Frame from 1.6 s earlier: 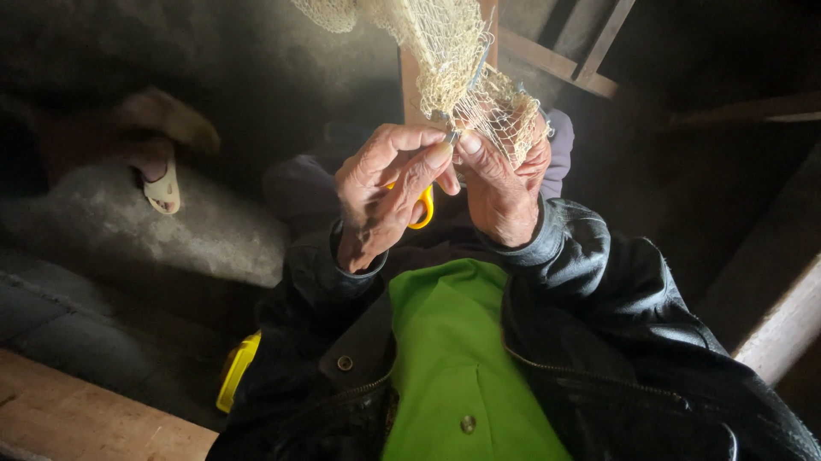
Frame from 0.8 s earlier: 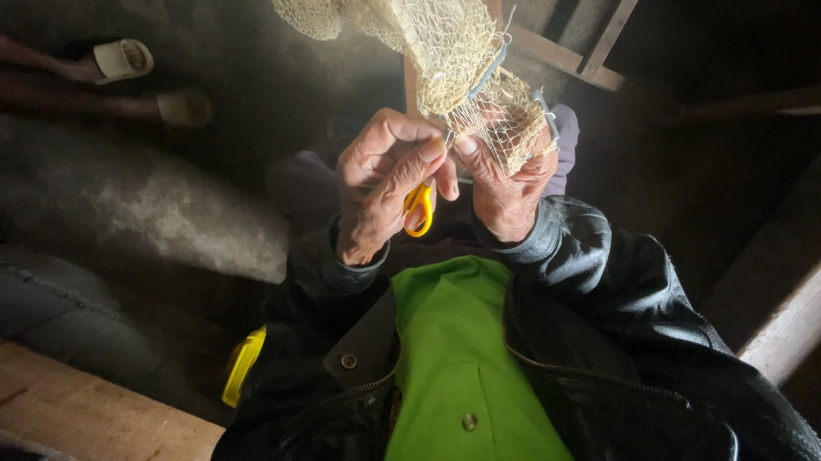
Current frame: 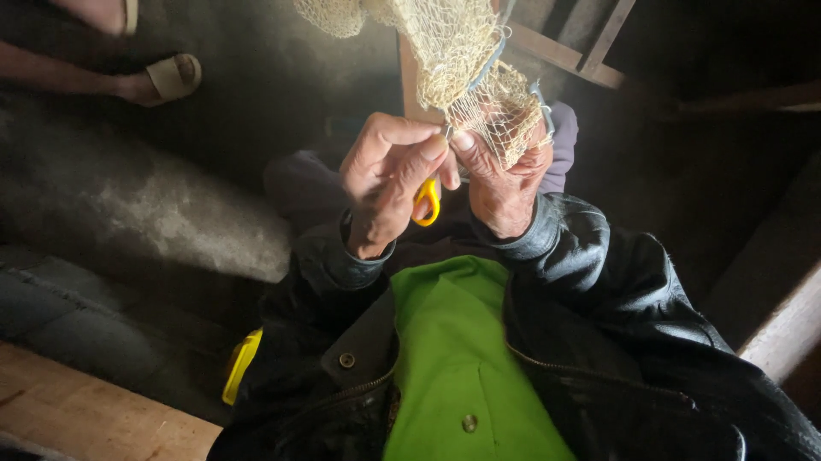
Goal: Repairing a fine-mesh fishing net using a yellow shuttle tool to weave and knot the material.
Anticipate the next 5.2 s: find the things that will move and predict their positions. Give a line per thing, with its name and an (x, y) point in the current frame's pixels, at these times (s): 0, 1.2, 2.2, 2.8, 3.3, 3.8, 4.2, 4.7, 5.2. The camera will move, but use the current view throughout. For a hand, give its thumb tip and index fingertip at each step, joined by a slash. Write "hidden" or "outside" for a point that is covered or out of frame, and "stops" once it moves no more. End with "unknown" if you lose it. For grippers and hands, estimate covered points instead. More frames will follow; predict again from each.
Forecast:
cream fine-mesh fishing net: (462, 67) (446, 59) (422, 52) (383, 139) (333, 224) (344, 241) (370, 213) (338, 219) (307, 282)
yellow-handled scissors: (427, 190) (414, 191) (384, 183) (359, 268) (357, 293) (373, 334) (368, 272) (336, 273) (304, 348)
left hand: (438, 148)/(443, 133) (446, 154)/(430, 134) (409, 146)/(405, 119) (358, 231)/(362, 223) (368, 255)/(384, 233) (366, 291)/(371, 297) (363, 247)/(378, 228) (329, 259)/(316, 217) (310, 328)/(295, 321)
right hand: (456, 127)/(480, 110) (454, 135)/(476, 115) (442, 130)/(442, 124) (434, 223)/(462, 222) (419, 294)/(429, 292) (421, 303)/(435, 274) (439, 297)/(446, 276) (404, 267)/(362, 244) (410, 288)/(412, 280)

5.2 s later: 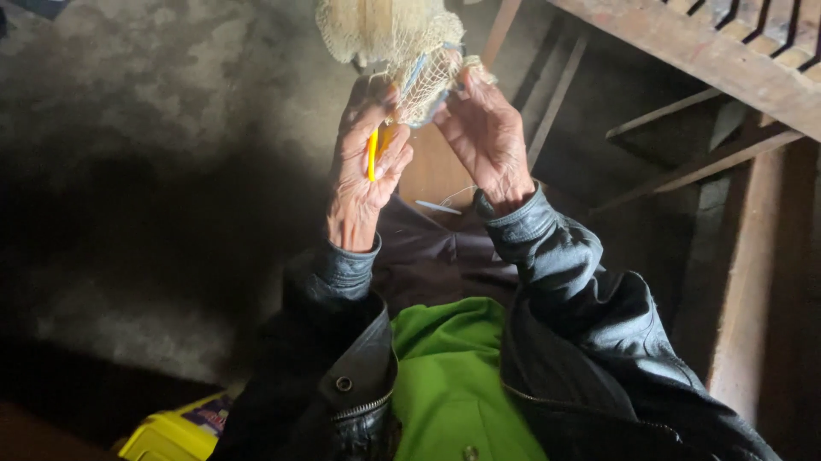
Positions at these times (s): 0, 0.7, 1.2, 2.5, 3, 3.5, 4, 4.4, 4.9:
cream fine-mesh fishing net: (410, 49) (423, 41) (430, 47) outside outside outside outside outside outside
yellow-handled scissors: (375, 146) (384, 134) (390, 135) (434, 67) (439, 76) (425, 84) (413, 68) (462, 38) (453, 35)
left hand: (394, 107)/(386, 94) (398, 86)/(398, 86) (404, 90)/(404, 86) (427, 13)/(424, 20) (436, 30)/(430, 21) (424, 44)/(417, 32) (417, 14)/(416, 18) outside outside
right hand: (470, 80)/(470, 80) (483, 55)/(464, 54) (464, 66)/(463, 60) (502, 23)/(474, 34) (514, 12)/outside outside/(505, 17) outside outside outside

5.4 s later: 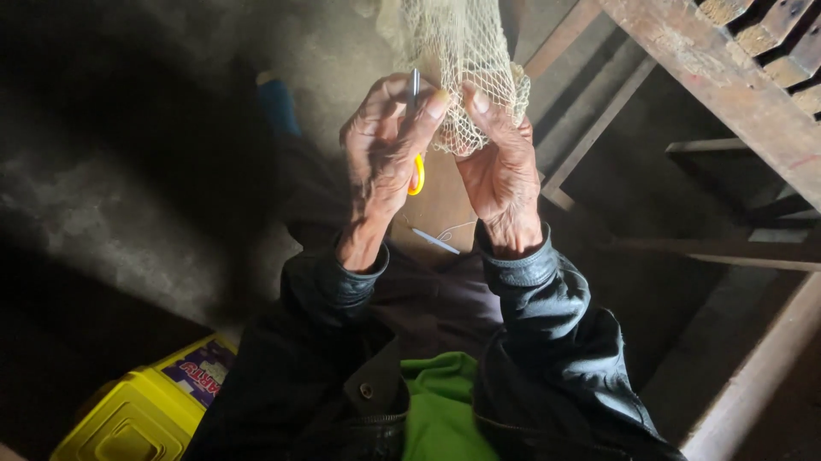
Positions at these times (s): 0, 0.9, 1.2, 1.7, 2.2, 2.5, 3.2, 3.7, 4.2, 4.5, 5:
cream fine-mesh fishing net: (467, 64) (484, 65) (491, 66) (506, 83) (506, 87) (504, 89) (509, 94) (513, 98) (514, 100) (512, 104) (512, 106)
yellow-handled scissors: (417, 164) (409, 182) (409, 190) (443, 182) (445, 178) (443, 179) (442, 176) (443, 176) (444, 176) (442, 180) (450, 181)
left hand: (439, 110)/(433, 97) (396, 141)/(414, 126) (437, 143)/(428, 136) (455, 134)/(463, 127) (458, 129)/(460, 127) (458, 127)/(458, 124) (456, 125)/(453, 126) (462, 123)/(458, 130) (464, 123)/(459, 131) (456, 130)/(461, 135) (462, 135)/(464, 133)
right hand: (474, 105)/(475, 88) (477, 123)/(492, 94) (471, 117)/(489, 88) (480, 116)/(491, 99) (480, 118)/(499, 94) (478, 118)/(498, 98) (471, 122)/(494, 101) (475, 121)/(496, 108) (480, 120)/(499, 101) (478, 124)/(496, 106) (477, 125)/(494, 114)

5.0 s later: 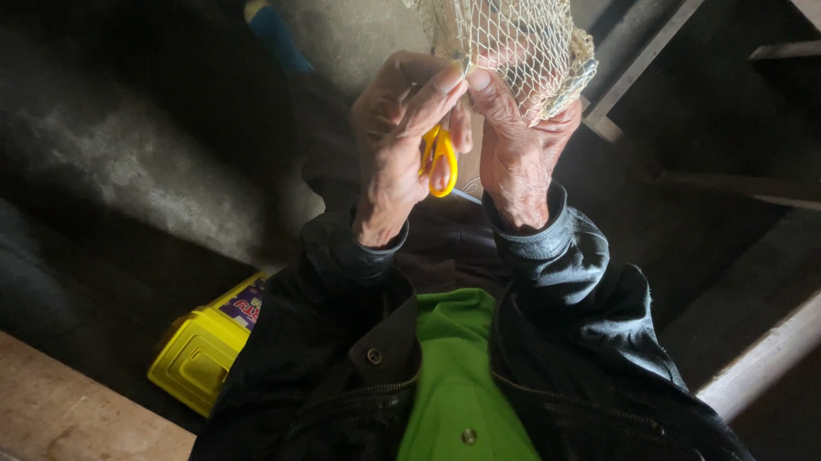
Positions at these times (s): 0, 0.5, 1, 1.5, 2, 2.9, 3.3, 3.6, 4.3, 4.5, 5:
yellow-handled scissors: (440, 149) (430, 154) (423, 155) (428, 154) (430, 157) (423, 151) (410, 127) (421, 141) (418, 146) stops
left hand: (453, 90)/(454, 88) (431, 86)/(455, 88) (436, 105)/(451, 78) (443, 91)/(448, 95) (444, 94)/(447, 97) (427, 142)/(435, 79) (460, 96)/(451, 80) (461, 95)/(447, 89) (456, 100)/(444, 87) (456, 99)/(444, 88) (463, 100)/(449, 91)
right hand: (473, 74)/(493, 58) (474, 76)/(499, 38) (470, 70)/(499, 32) (469, 76)/(485, 60) (466, 78)/(481, 64) (471, 76)/(488, 70) (476, 76)/(491, 68) (474, 79)/(490, 71) (468, 80)/(493, 56) stops

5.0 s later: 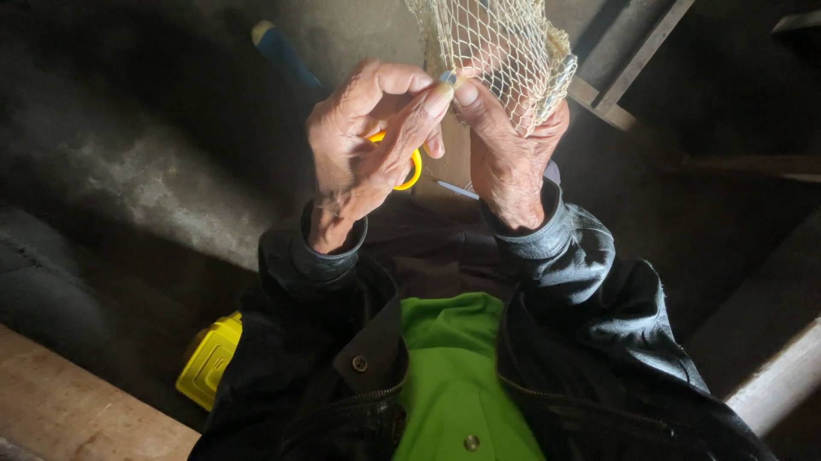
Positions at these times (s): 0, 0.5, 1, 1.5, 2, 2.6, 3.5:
yellow-handled scissors: (404, 156) (400, 160) (405, 159) (398, 138) (395, 129) (413, 136) hidden
left hand: (443, 108)/(429, 100) (441, 110)/(425, 97) (436, 122)/(436, 98) (447, 98)/(443, 88) (447, 97)/(448, 84) (445, 96)/(441, 82) (458, 99)/(448, 82)
right hand: (458, 87)/(473, 69) (456, 85)/(473, 76) (458, 89)/(476, 88) (467, 82)/(492, 64) (471, 87)/(487, 87) (469, 84)/(475, 98) (471, 93)/(489, 64)

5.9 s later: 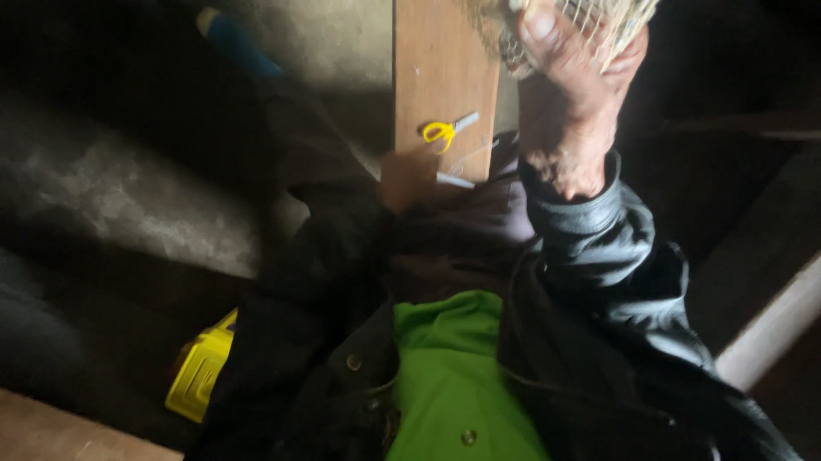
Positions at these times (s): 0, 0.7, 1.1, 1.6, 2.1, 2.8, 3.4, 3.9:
cream fine-mesh fishing net: (564, 23) outside outside outside outside outside outside outside
slim netting shuttle wound with twine: (452, 181) (420, 187) (410, 188) (332, 256) hidden hidden hidden hidden
left hand: (444, 150)/(442, 148) (435, 184)/(427, 187) (417, 184)/(406, 170) (366, 167)/(373, 137) (426, 119)/(443, 65) (434, 101)/(454, 60) (427, 96)/(448, 104) (428, 96)/(439, 90)
right hand: (525, 19)/outside (518, 34)/outside (496, 5)/outside (472, 33)/(495, 12) (475, 42)/(489, 29) (463, 57)/(481, 33) (459, 65)/(483, 28) (460, 65)/(490, 21)

